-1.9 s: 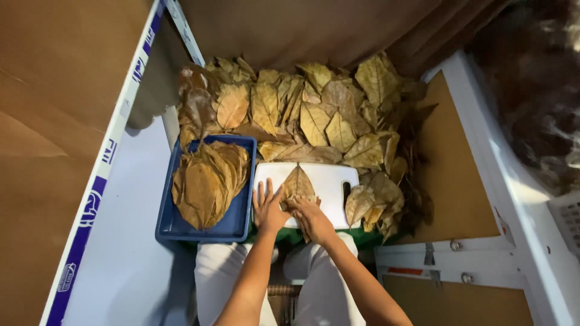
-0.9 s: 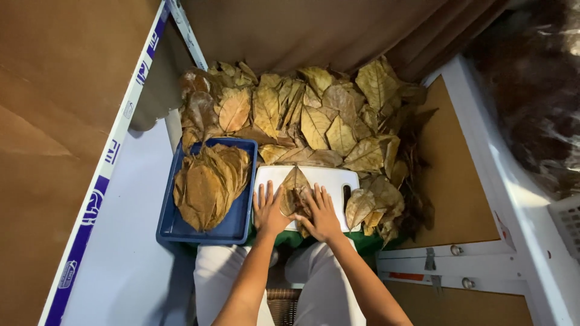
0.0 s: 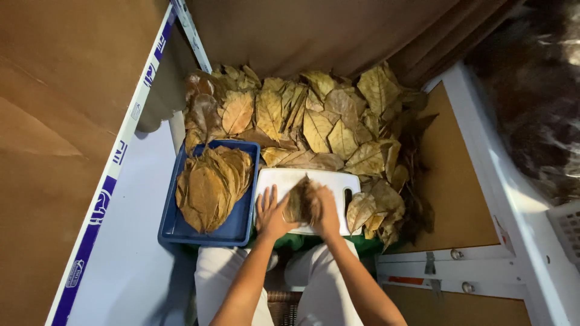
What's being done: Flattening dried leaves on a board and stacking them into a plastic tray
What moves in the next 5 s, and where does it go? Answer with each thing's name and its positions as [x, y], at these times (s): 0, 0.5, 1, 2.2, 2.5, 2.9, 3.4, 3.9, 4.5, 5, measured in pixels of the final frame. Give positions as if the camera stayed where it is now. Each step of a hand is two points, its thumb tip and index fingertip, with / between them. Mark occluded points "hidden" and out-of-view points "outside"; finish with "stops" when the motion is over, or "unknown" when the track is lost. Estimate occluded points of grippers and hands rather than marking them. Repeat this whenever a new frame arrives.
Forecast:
brown-stained wiping cloth: [313, 199] [301, 191] [312, 191] [296, 196] [291, 201] [295, 235] [290, 209] [289, 235] [304, 193] [316, 184]
left hand: [301, 225]/[288, 192] [302, 225]/[287, 192] [304, 227]/[287, 191] [301, 224]/[284, 199] [304, 226]/[285, 194] [300, 218]/[285, 190] [294, 205]/[286, 196] [295, 210]/[286, 191] [301, 222]/[285, 189] [304, 222]/[285, 188]
right hand: [315, 199]/[309, 191] [294, 198]/[295, 181] [310, 193]/[310, 181] [295, 209]/[290, 193] [294, 225]/[287, 203] [285, 241]/[282, 230] [279, 219]/[285, 195] [285, 240]/[279, 227] [299, 204]/[304, 183] [316, 188]/[317, 174]

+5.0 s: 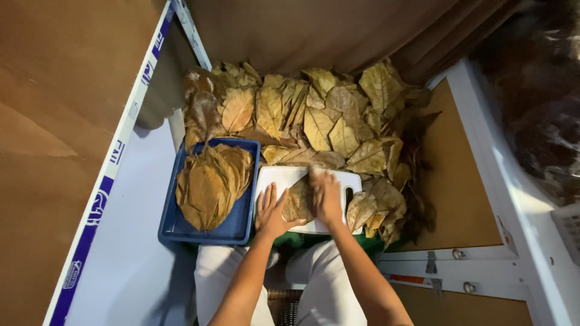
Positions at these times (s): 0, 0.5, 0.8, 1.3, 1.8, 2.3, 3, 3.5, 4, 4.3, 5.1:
brown pointed dried leaf: [298, 200] [297, 198] [296, 203] [298, 202] [299, 204] [298, 200] [302, 203] [297, 201] [301, 202] [300, 202] [286, 196]
brown-stained wiping cloth: [318, 184] [298, 199] [304, 187] [317, 197] [307, 190] [312, 199] [315, 178] [330, 186] [342, 183] stops
left hand: [306, 222]/[287, 188] [300, 220]/[286, 195] [307, 222]/[287, 189] [305, 223]/[288, 189] [306, 222]/[288, 189] [304, 223]/[287, 189] [308, 223]/[289, 188] [305, 222]/[287, 192] [302, 211]/[281, 184] [298, 205]/[287, 184] [278, 196]/[276, 196]
right hand: [318, 188]/[319, 174] [299, 208]/[298, 192] [305, 193]/[306, 178] [317, 200]/[319, 184] [310, 195]/[309, 180] [314, 205]/[314, 187] [315, 182]/[317, 169] [306, 208]/[306, 186] [302, 209]/[319, 182] [304, 205]/[307, 187] [290, 209]/[296, 187]

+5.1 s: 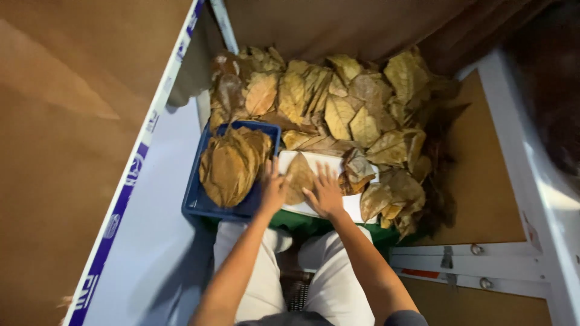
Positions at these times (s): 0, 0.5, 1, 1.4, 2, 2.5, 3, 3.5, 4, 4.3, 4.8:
brown pointed dried leaf: [299, 178] [225, 169] stops
brown-stained wiping cloth: [356, 171] [356, 171] [356, 171] [356, 171] [356, 171] [356, 171] [353, 167] [352, 187] [320, 186] [326, 171] [312, 192]
yellow dried leaf: [338, 117] [338, 117] [338, 117] [338, 117] [342, 113] [343, 112] [322, 157] [320, 189] [310, 183] [312, 185] [319, 179]
left hand: [292, 177]/[290, 178] [225, 171]/[215, 152] [231, 182]/[225, 158] [263, 151]/[253, 134] [337, 127]/[328, 104] [335, 112]/[328, 109] [310, 156]/[307, 153] [309, 195]/[303, 173] [315, 209]/[304, 174] [318, 208]/[302, 174] [310, 207]/[301, 173]
right hand: [302, 191]/[310, 170] [229, 184]/[230, 163] [232, 184]/[231, 163] [298, 166]/[304, 147] [341, 134]/[351, 113] [342, 119]/[361, 102] [342, 161]/[363, 144] [351, 186]/[354, 171] [311, 195]/[313, 178] [324, 180]/[324, 163] [310, 201]/[303, 185]

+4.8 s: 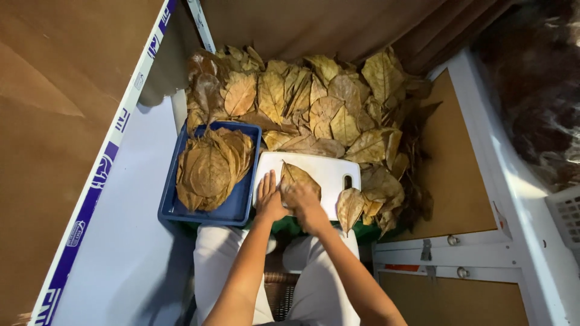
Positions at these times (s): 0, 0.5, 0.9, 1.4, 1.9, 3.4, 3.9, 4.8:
brown-stained wiping cloth: [295, 195] [296, 182] [313, 174] [299, 195] [301, 181] [311, 172] [297, 193] [322, 169]
yellow dried leaf: [301, 181] [291, 188] [295, 186] [298, 183] [293, 188] [295, 185] [300, 180] [298, 185]
right hand: [292, 204]/[285, 187] [295, 187]/[292, 171] [313, 172]/[314, 159] [295, 198]/[295, 183] [300, 187]/[299, 171] [312, 171]/[314, 158] [294, 198]/[292, 183] [324, 172]/[327, 155]

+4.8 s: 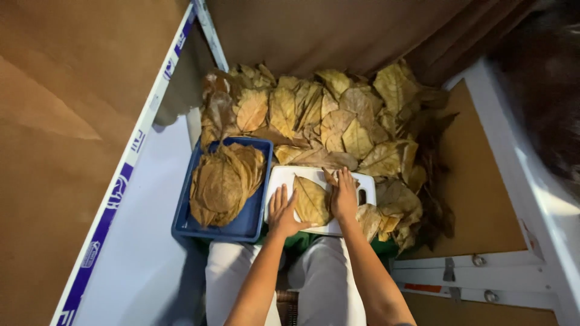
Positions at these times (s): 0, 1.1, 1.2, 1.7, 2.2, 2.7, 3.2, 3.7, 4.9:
brown-stained wiping cloth: [334, 184] [319, 189] [319, 189] [335, 184] [305, 203] [304, 235] [309, 193] [319, 218] [319, 209]
left hand: [312, 226]/[296, 190] [309, 214]/[297, 187] [301, 193]/[302, 175] [302, 183]/[304, 169] [303, 185]/[305, 170] [300, 185]/[304, 169] [296, 188]/[304, 169] [302, 185]/[304, 170] [301, 184]/[303, 170]
right hand: [337, 186]/[340, 169] [315, 194]/[322, 173] [315, 193]/[323, 173] [335, 184]/[337, 170] [299, 214]/[296, 196] [311, 236]/[298, 221] [301, 205]/[307, 182] [314, 233]/[320, 208] [310, 215]/[321, 197]

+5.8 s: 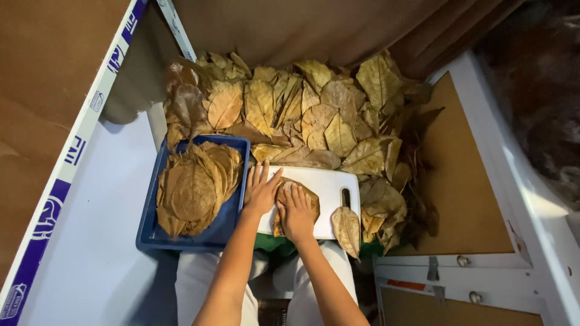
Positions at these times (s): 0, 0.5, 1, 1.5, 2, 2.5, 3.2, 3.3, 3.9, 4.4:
brown-stained wiping cloth: [287, 201] [307, 213] [282, 197] [297, 214] [311, 199] [322, 197] [293, 197] [298, 199] [320, 204] [292, 198]
right hand: [277, 205]/[285, 189] [299, 216]/[310, 201] [271, 202]/[280, 185] [289, 220]/[299, 202] [304, 202]/[313, 186] [323, 194]/[329, 181] [291, 206]/[294, 186] [295, 206]/[299, 186] [322, 201]/[322, 188] [288, 199]/[291, 181]

